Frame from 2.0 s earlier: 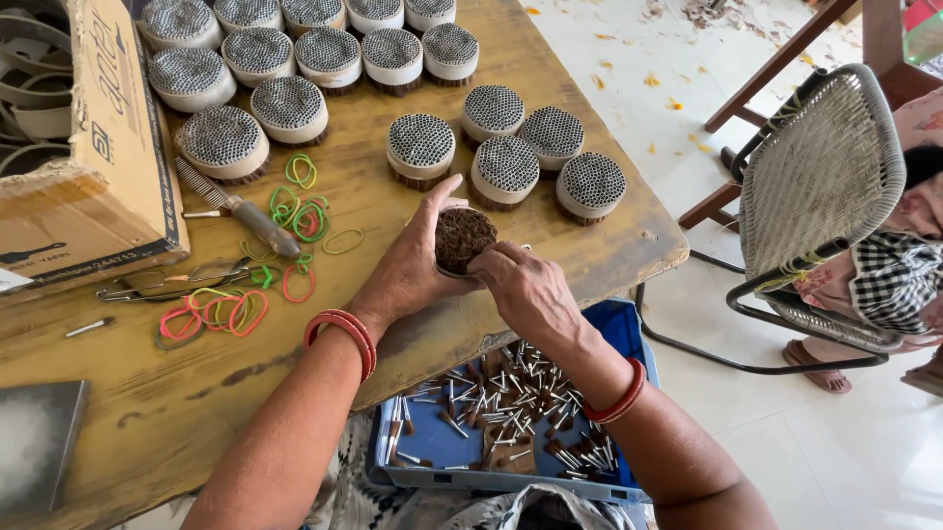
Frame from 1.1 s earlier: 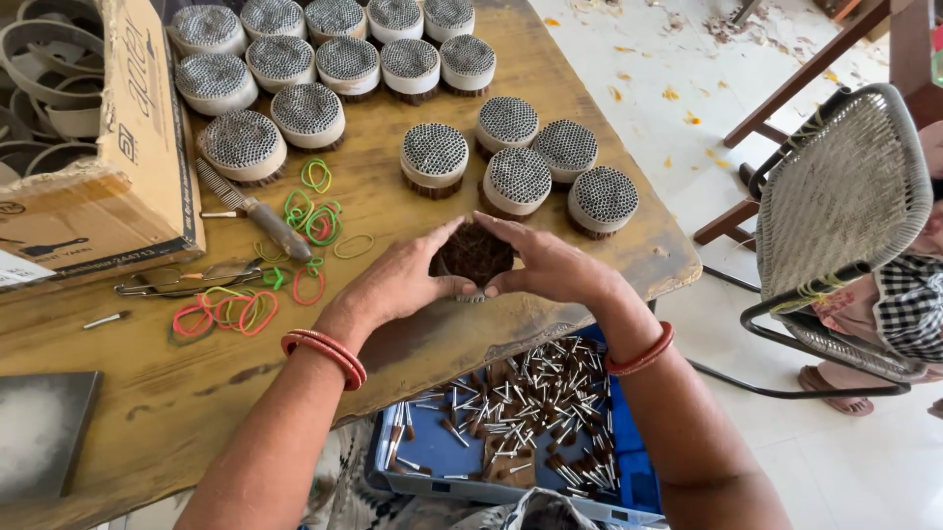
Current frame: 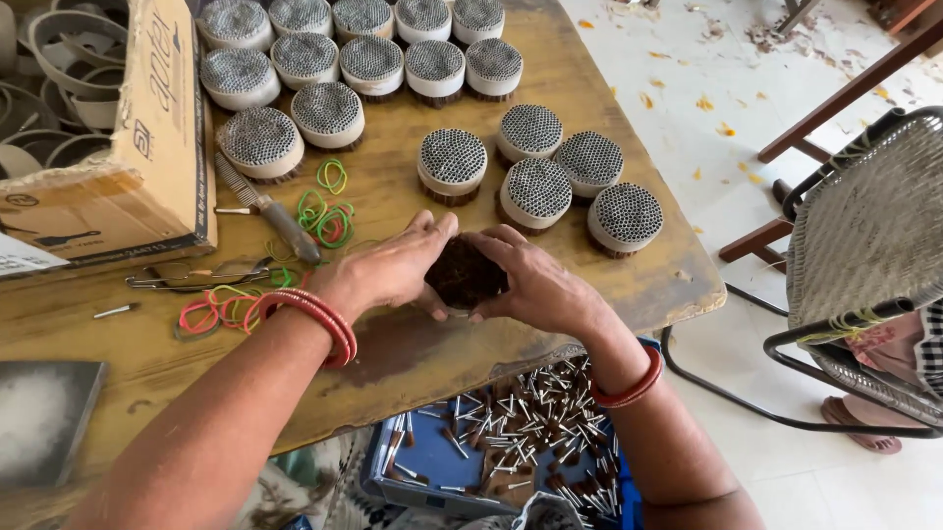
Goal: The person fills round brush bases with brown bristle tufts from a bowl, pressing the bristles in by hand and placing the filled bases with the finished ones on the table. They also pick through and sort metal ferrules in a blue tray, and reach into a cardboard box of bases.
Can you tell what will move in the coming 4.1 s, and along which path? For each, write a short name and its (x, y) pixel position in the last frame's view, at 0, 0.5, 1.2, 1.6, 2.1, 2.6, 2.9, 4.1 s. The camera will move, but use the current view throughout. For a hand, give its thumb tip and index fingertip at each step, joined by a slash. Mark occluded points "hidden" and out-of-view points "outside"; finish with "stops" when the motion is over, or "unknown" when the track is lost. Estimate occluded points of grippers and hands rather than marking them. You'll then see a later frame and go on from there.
left hand: (433, 314)/(454, 224) (446, 306)/(429, 237) (444, 315)/(456, 221) (449, 300)/(443, 226) (437, 299)/(454, 228) (445, 311)/(437, 229) (451, 313)/(454, 229) (449, 337)/(460, 253)
right hand: (472, 325)/(461, 236) (504, 301)/(499, 230) (476, 317)/(472, 225) (492, 301)/(491, 231) (472, 311)/(473, 228) (470, 312)/(471, 227) (468, 315)/(471, 227) (483, 336)/(478, 254)

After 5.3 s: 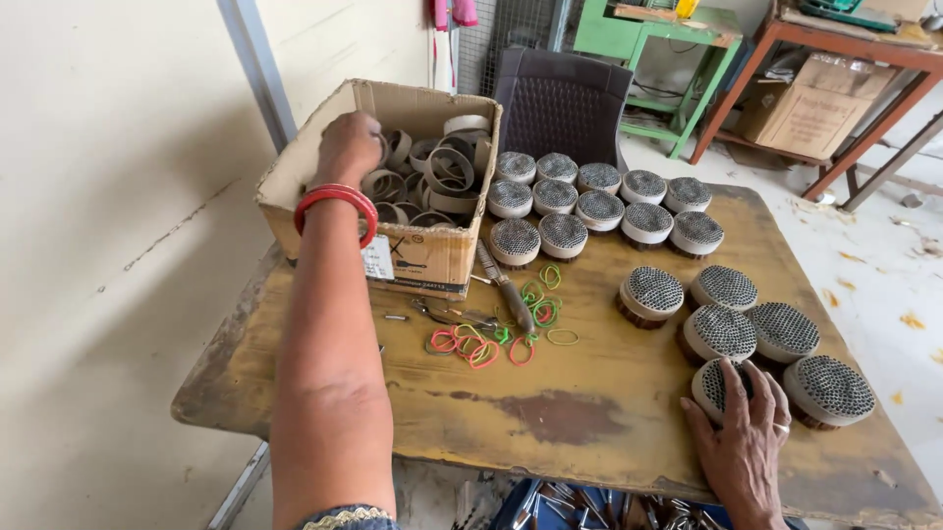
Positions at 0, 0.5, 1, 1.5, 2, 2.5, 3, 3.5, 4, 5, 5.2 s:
round ring base packed with brown bristle tufts: (723, 390) (721, 391) (713, 391) (723, 394) (730, 399) (799, 436) stops
empty cardboard ring base: hidden (353, 129) (353, 129) (357, 145) (431, 133) (621, 361) (665, 453) (649, 433) stops
left hand: (373, 140)/(379, 136) (404, 150)/(399, 132) (402, 169)/(370, 161) (385, 166)/(366, 160) (419, 130)/(414, 126) (620, 337)/(621, 323) (674, 493)/(668, 407) outside/(628, 520) outside/(674, 488) outside outside
right hand: (687, 403)/(729, 360) (676, 407)/(721, 360) (670, 411)/(712, 363) (678, 416)/(719, 366) (689, 420)/(728, 372) (751, 455)/(793, 423) outside outside (685, 522)/(684, 502) outside outside

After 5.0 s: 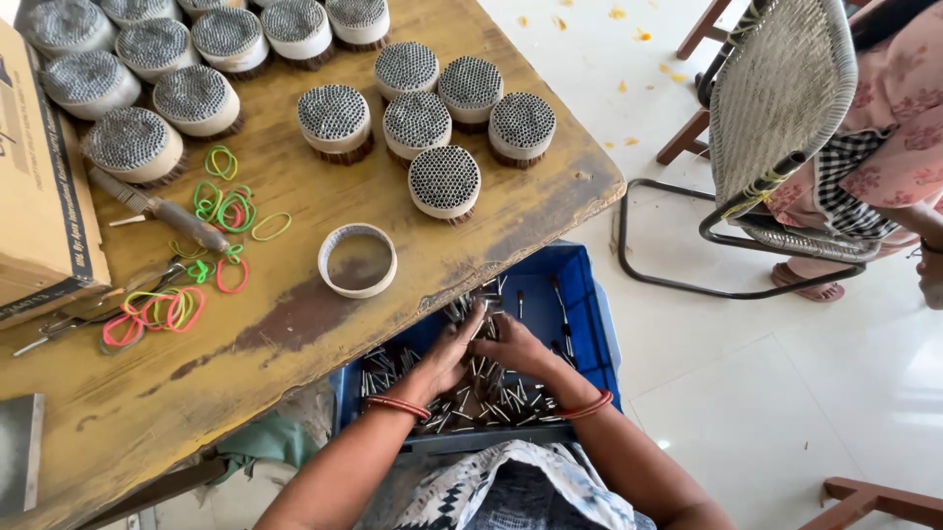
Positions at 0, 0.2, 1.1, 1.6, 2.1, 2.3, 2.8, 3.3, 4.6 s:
handful of bristle tufts in metal ferrules: (480, 330) (482, 322) (468, 329) (474, 337) (475, 329) (476, 325) (479, 335) (481, 351) (470, 320)
left hand: (478, 312)/(488, 320) (489, 303)/(491, 305) (489, 323)/(489, 318) (489, 336)/(492, 327) (493, 344)/(488, 318) (497, 331)/(499, 319) (499, 346)/(497, 320) (497, 326)/(501, 314) (490, 331)/(483, 310)
right hand: (477, 344)/(481, 311) (486, 345)/(490, 312) (492, 357)/(487, 344) (506, 344)/(498, 332) (491, 361)/(475, 344) (515, 347)/(503, 332) (493, 354)/(484, 330) (470, 378)/(471, 318) (501, 329)/(490, 315)

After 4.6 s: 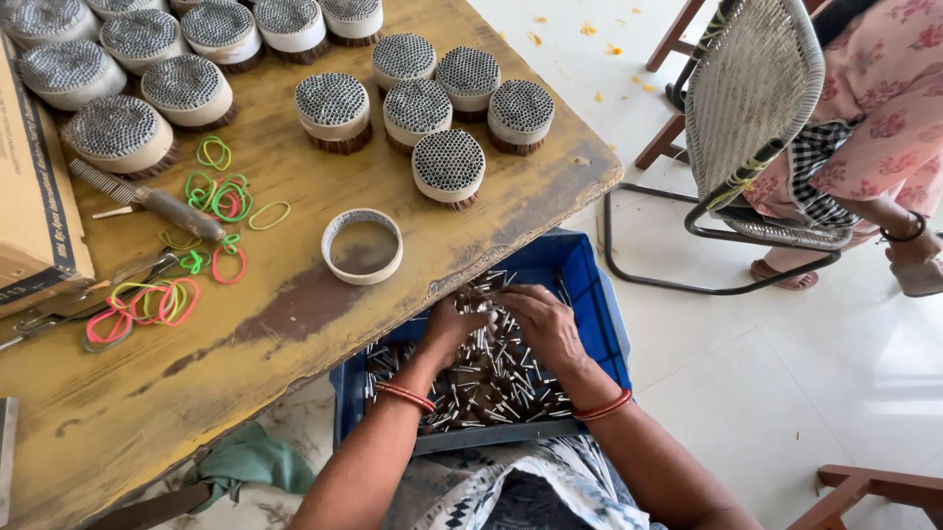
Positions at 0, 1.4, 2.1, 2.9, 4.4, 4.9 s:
left hand: (492, 317)/(483, 297) (490, 308)/(490, 291) (466, 291)/(470, 289) (496, 320)/(494, 302) (498, 322)/(488, 299) (493, 308)/(497, 295)
right hand: (507, 310)/(496, 296) (476, 342)/(478, 294) (489, 349)/(473, 335) (482, 337)/(487, 284) (502, 317)/(496, 303) (480, 346)/(484, 299)

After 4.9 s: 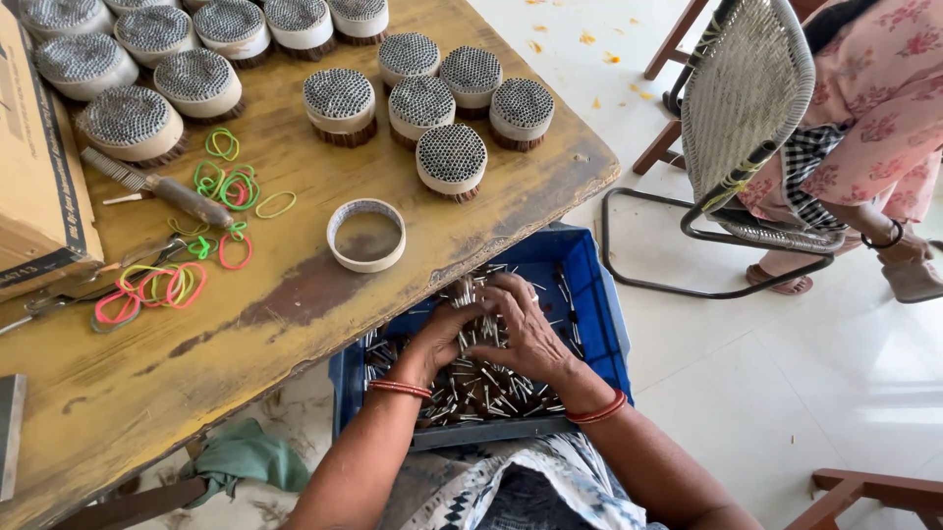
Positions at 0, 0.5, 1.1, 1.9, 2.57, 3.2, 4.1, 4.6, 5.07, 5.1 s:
handful of bristle tufts in metal ferrules: (470, 308) (473, 302) (473, 328) (468, 316) (479, 329) (495, 309) (492, 306) (490, 307) (484, 305) (481, 302)
left hand: (488, 305)/(492, 293) (491, 316)/(490, 298) (494, 327)/(495, 306) (467, 288)/(475, 290) (498, 326)/(503, 303) (508, 331)/(491, 261) (505, 331)/(493, 261) (497, 299)/(496, 283) (499, 320)/(494, 292) (499, 317)/(493, 289)
right hand: (475, 342)/(479, 294) (494, 317)/(487, 300) (468, 354)/(468, 287) (496, 331)/(481, 316) (471, 361)/(465, 283) (498, 295)/(492, 292) (500, 299)/(492, 294) (517, 288)/(517, 277) (484, 336)/(482, 279) (487, 326)/(483, 283)

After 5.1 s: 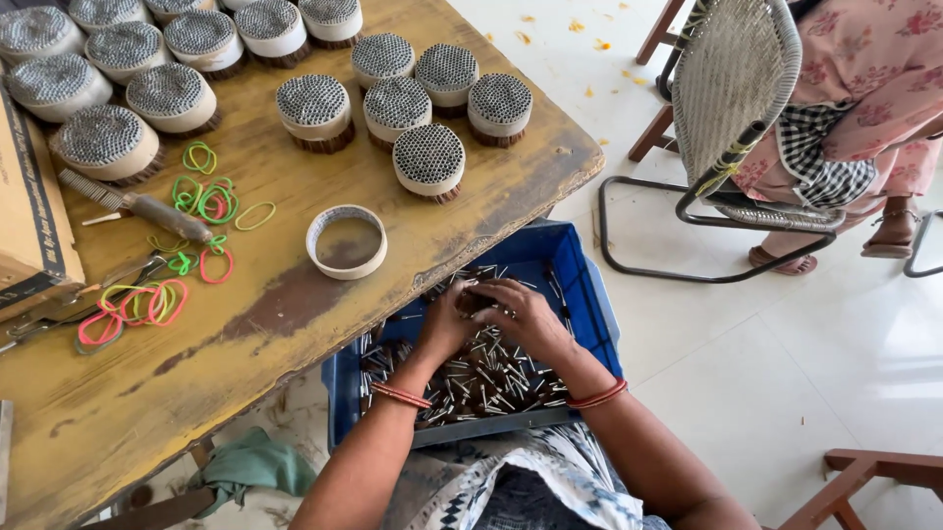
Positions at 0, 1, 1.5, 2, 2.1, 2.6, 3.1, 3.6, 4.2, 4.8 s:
handful of bristle tufts in metal ferrules: (471, 303) (471, 324) (477, 306) (469, 305) (467, 303) (465, 312) (469, 311) (470, 311) (471, 317) (472, 320)
left hand: (491, 317)/(484, 289) (489, 322)/(495, 299) (487, 317)/(472, 280) (482, 318)/(464, 276) (480, 316)/(465, 276) (483, 317)/(484, 301) (479, 296)/(467, 284) (480, 301)/(474, 292) (492, 318)/(495, 297) (494, 324)/(496, 305)
right hand: (477, 327)/(471, 284) (461, 355)/(451, 285) (481, 302)/(474, 290) (478, 315)/(472, 297) (475, 324)/(466, 310) (480, 326)/(461, 313) (499, 309)/(486, 290) (485, 314)/(484, 300) (468, 348)/(458, 277) (465, 351)/(454, 281)

